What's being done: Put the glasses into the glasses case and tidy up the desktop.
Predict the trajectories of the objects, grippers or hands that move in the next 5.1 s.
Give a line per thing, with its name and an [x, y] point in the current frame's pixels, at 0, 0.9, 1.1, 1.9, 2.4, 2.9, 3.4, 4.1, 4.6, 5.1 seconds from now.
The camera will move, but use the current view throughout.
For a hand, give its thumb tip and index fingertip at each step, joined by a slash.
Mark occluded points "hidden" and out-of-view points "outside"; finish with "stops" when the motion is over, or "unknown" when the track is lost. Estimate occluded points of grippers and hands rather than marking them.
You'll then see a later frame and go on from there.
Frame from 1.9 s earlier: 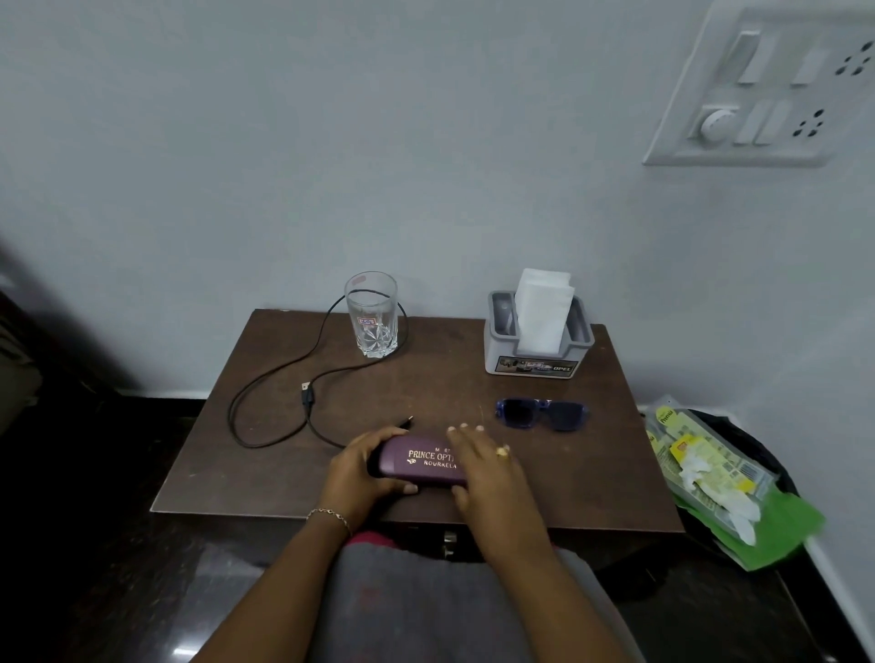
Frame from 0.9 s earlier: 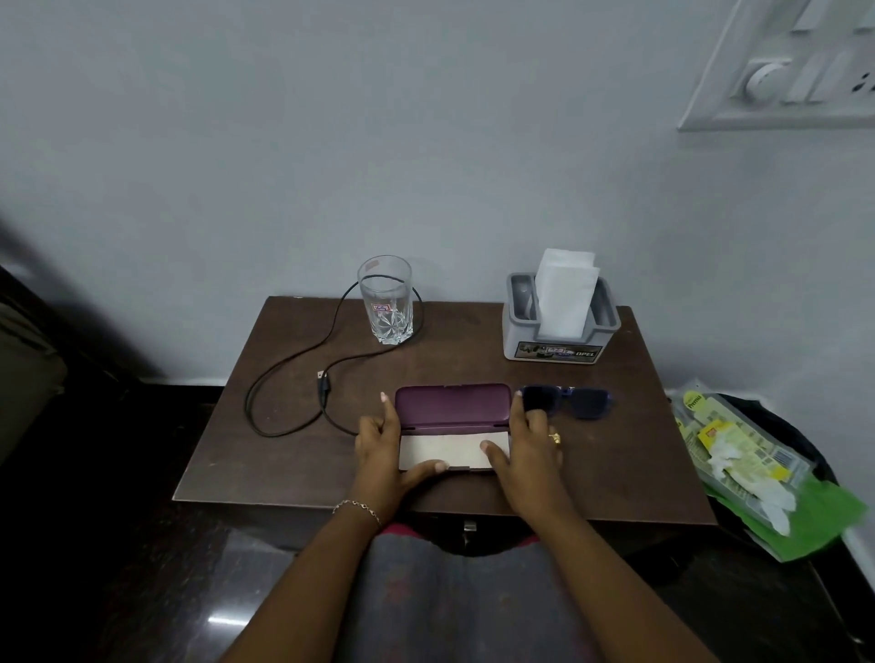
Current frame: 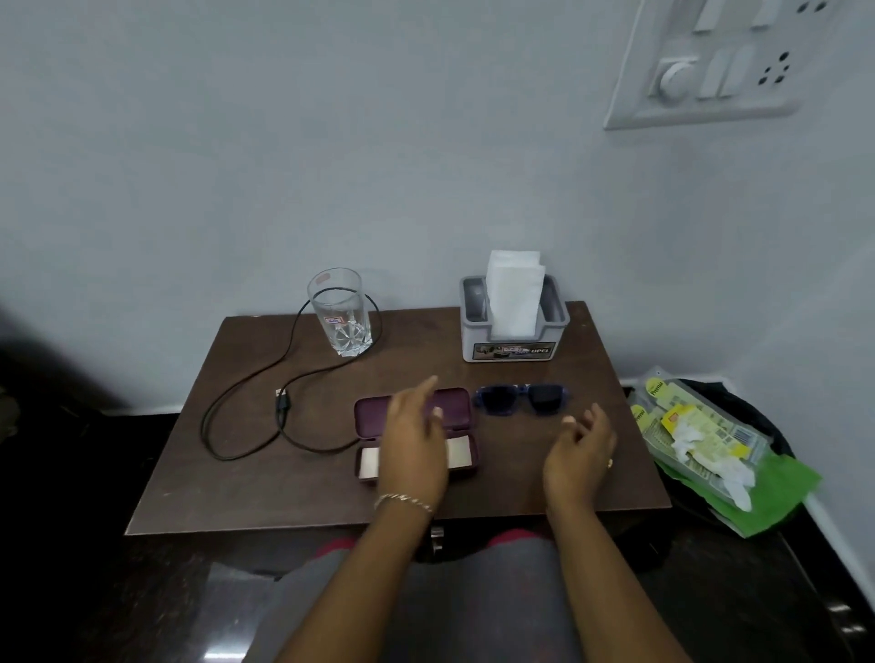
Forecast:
purple glasses case: [414, 435] [414, 435] [414, 435] [414, 435] [417, 442] [432, 450] [446, 437] [530, 371] [525, 364] [527, 371]
blue-framed sunglasses: [522, 398] [503, 398] [433, 417] [410, 464] [419, 458] [435, 458] hidden hidden hidden hidden
left hand: [433, 408]/[435, 372] [471, 401]/[447, 367] [383, 423]/[382, 407] [364, 459]/[366, 457] [366, 453]/[368, 416] [371, 432]/[382, 425] [400, 431]/[395, 410] [493, 382]/[470, 351] [480, 361]/[459, 341] [206, 423]/[148, 437]
right hand: [571, 418]/[595, 402] [562, 403]/[559, 390] [493, 408]/[489, 400] [465, 447]/[456, 445] [469, 449]/[476, 412] [486, 447]/[470, 416] [489, 423]/[489, 404] [572, 363]/[593, 354] [558, 356]/[591, 339] [356, 423]/[349, 385]

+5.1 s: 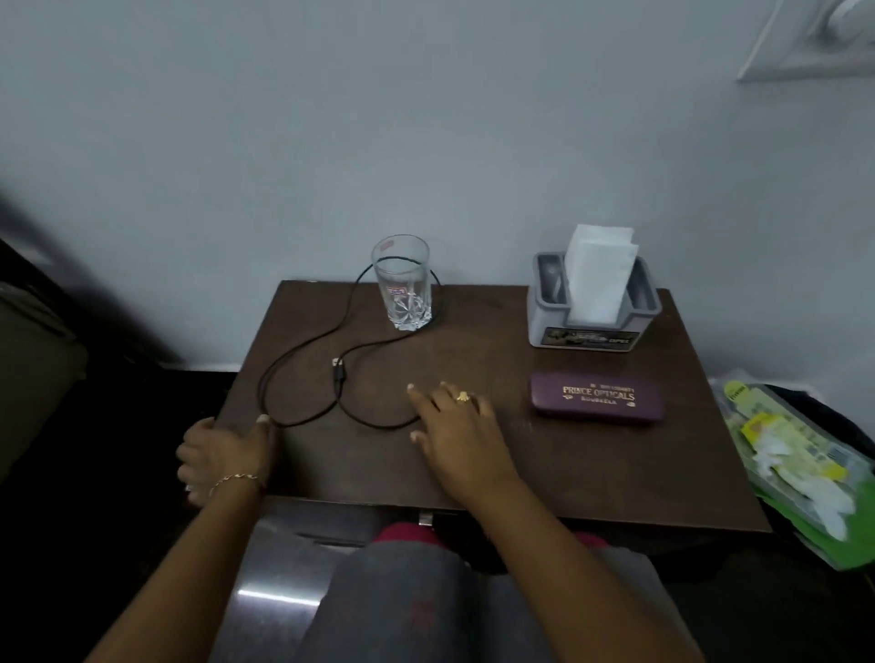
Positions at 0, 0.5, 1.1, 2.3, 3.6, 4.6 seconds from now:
black USB cable: [338, 357] [383, 304] [442, 146] [419, 422] [469, 407] [458, 443]
left hand: [263, 419]/[208, 425] [273, 351]/[268, 359] [236, 238]/[230, 234] [392, 491]/[376, 457] [466, 467]/[516, 481] [450, 462]/[486, 459]
right hand: [412, 436]/[408, 395] [507, 369]/[492, 359] [632, 330]/[596, 327] [497, 506]/[483, 484] [529, 445]/[554, 421] [510, 494]/[499, 424]

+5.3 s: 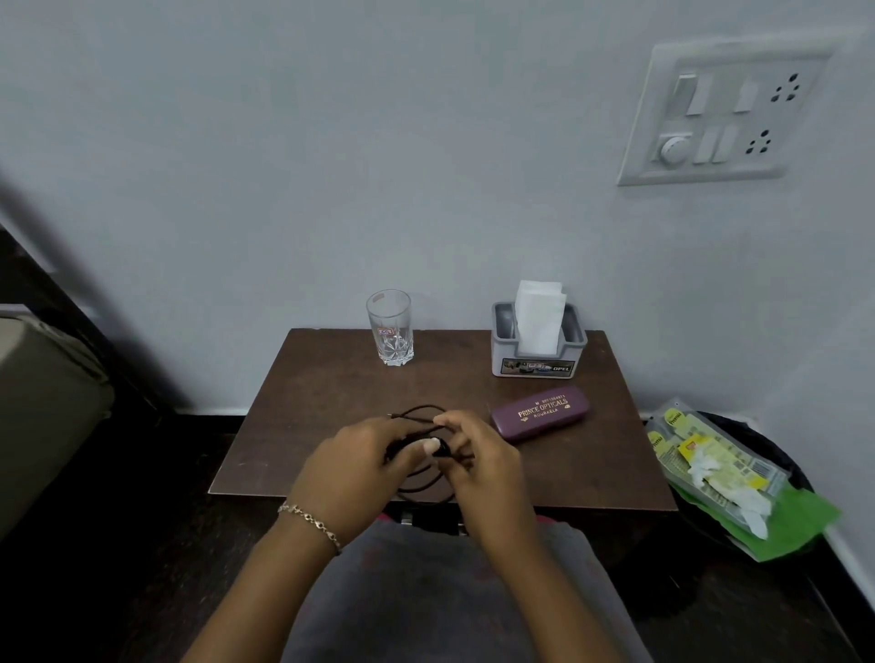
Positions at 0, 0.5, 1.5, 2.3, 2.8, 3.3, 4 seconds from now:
black USB cable: [424, 450] [425, 451] [429, 420] [420, 444] [402, 452] [413, 416] [420, 418]
left hand: [436, 433]/[442, 424] [423, 447]/[427, 442] [374, 422]/[391, 442] [410, 410]/[436, 405] [409, 422]/[433, 410] [352, 431]/[378, 456] [382, 390]/[391, 371]
right hand: [435, 459]/[428, 418] [438, 462]/[425, 425] [454, 416]/[457, 407] [438, 441]/[436, 437] [423, 448]/[413, 413] [434, 421]/[437, 426] [434, 436]/[438, 436]

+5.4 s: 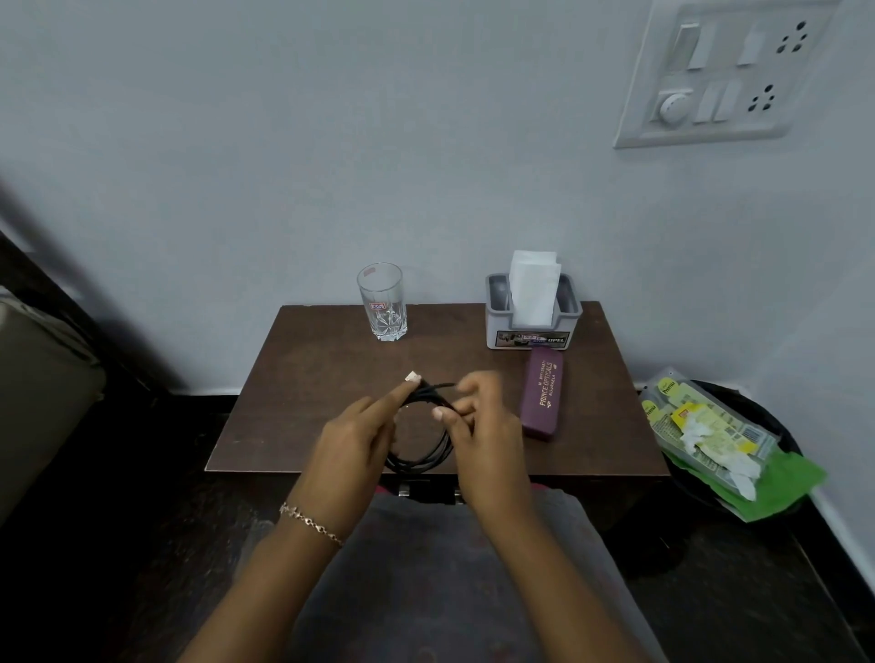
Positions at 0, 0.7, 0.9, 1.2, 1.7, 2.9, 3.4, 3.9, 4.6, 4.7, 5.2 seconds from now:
black USB cable: [418, 429] [411, 456] [408, 464] [407, 455] [392, 437] [414, 436] [399, 427] [417, 431] [438, 428] [434, 428] [431, 433]
left hand: [391, 415]/[418, 367] [388, 408]/[400, 441] [382, 420]/[393, 450] [379, 418]/[390, 444] [354, 413]/[362, 442] [372, 414]/[387, 442] [359, 414]/[375, 439] [379, 422]/[388, 413] [387, 448]/[383, 450] [385, 455]/[385, 453] [384, 460]/[383, 462]
right hand: [439, 404]/[444, 386] [417, 422]/[415, 404] [428, 416]/[413, 412] [433, 407]/[420, 385] [427, 426]/[423, 417] [421, 420]/[417, 414] [422, 415]/[432, 398] [439, 420]/[429, 401] [461, 413]/[454, 395] [457, 416]/[450, 397] [451, 418]/[445, 402]

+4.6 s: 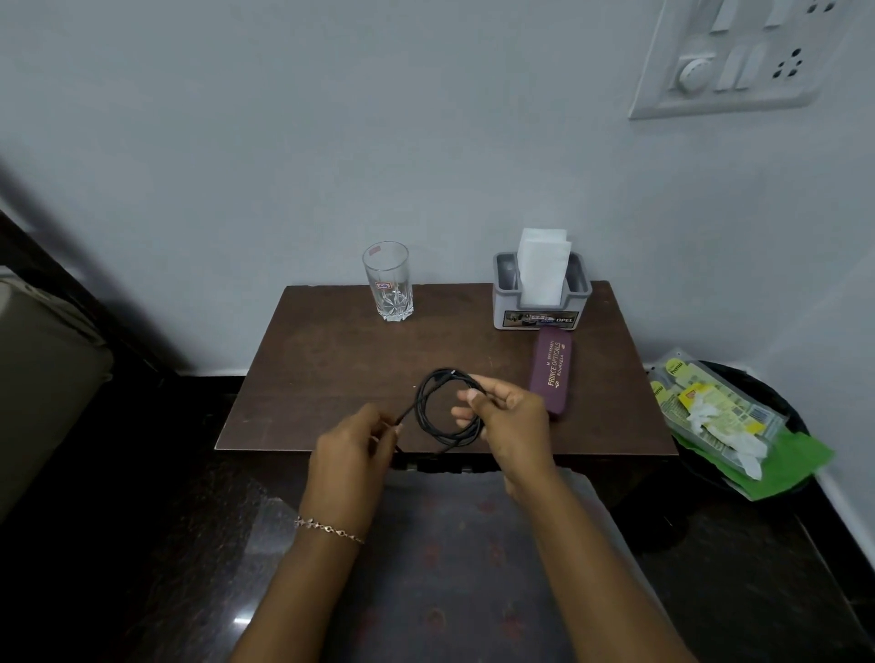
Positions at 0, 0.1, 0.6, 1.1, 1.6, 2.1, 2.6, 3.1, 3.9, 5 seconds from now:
black USB cable: [448, 407] [445, 407] [441, 413] [413, 425] [401, 431] [416, 431] [426, 435] [411, 444] [417, 431] [409, 415]
left hand: [397, 428]/[394, 429] [396, 434]/[395, 432] [394, 439]/[394, 442] [406, 400]/[426, 421] [396, 413]/[405, 416] [362, 394]/[350, 377] [413, 424]/[410, 428] [398, 433]/[385, 427] [414, 416]/[398, 417] [392, 400]/[382, 379]
right hand: [471, 393]/[464, 375] [467, 395]/[460, 377] [461, 398]/[455, 382] [430, 406]/[419, 387] [416, 414]/[404, 397] [435, 412]/[425, 401] [451, 420]/[432, 403] [442, 424]/[415, 401] [422, 416]/[420, 402] [419, 422]/[415, 409]

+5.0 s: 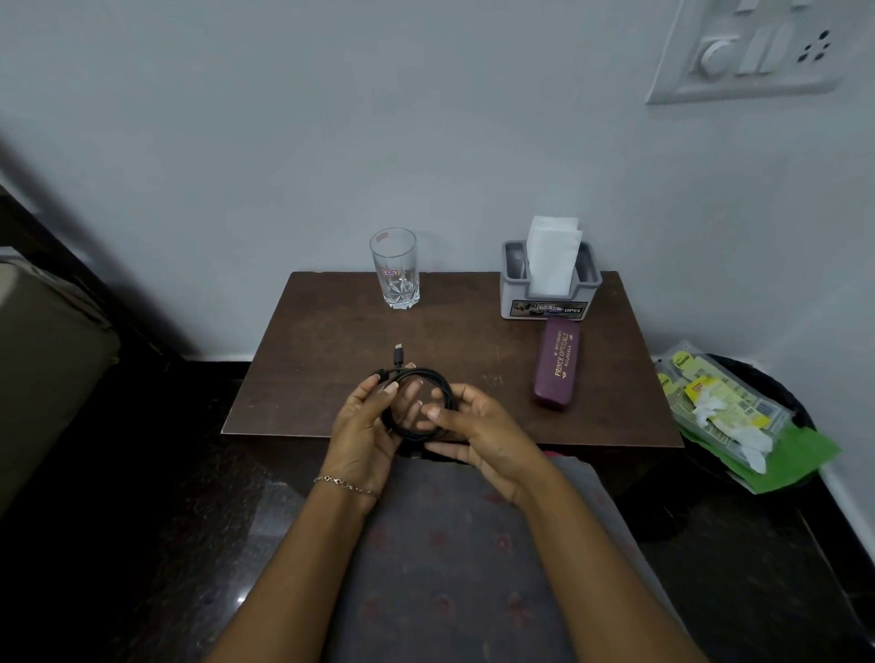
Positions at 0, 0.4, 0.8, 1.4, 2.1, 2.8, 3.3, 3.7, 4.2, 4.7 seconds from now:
black USB cable: [417, 403] [421, 401] [427, 388] [419, 393] [418, 381] [407, 375] [387, 361] stops
left hand: [400, 388]/[390, 367] [408, 391]/[399, 370] [416, 410]/[427, 369] [388, 372]/[397, 358] [404, 380]/[402, 373] [390, 375]/[391, 359] [365, 368]/[361, 361] [363, 359]/[360, 354] [554, 375]/[533, 341] [534, 404]/[513, 372]
right hand: [427, 411]/[423, 397] [446, 396]/[439, 378] [461, 386]/[447, 379] [447, 401]/[441, 376] [440, 391]/[450, 372] [433, 384]/[435, 370] [413, 355]/[413, 351] [410, 353]/[412, 351] [581, 318]/[595, 316] [565, 333]/[580, 319]

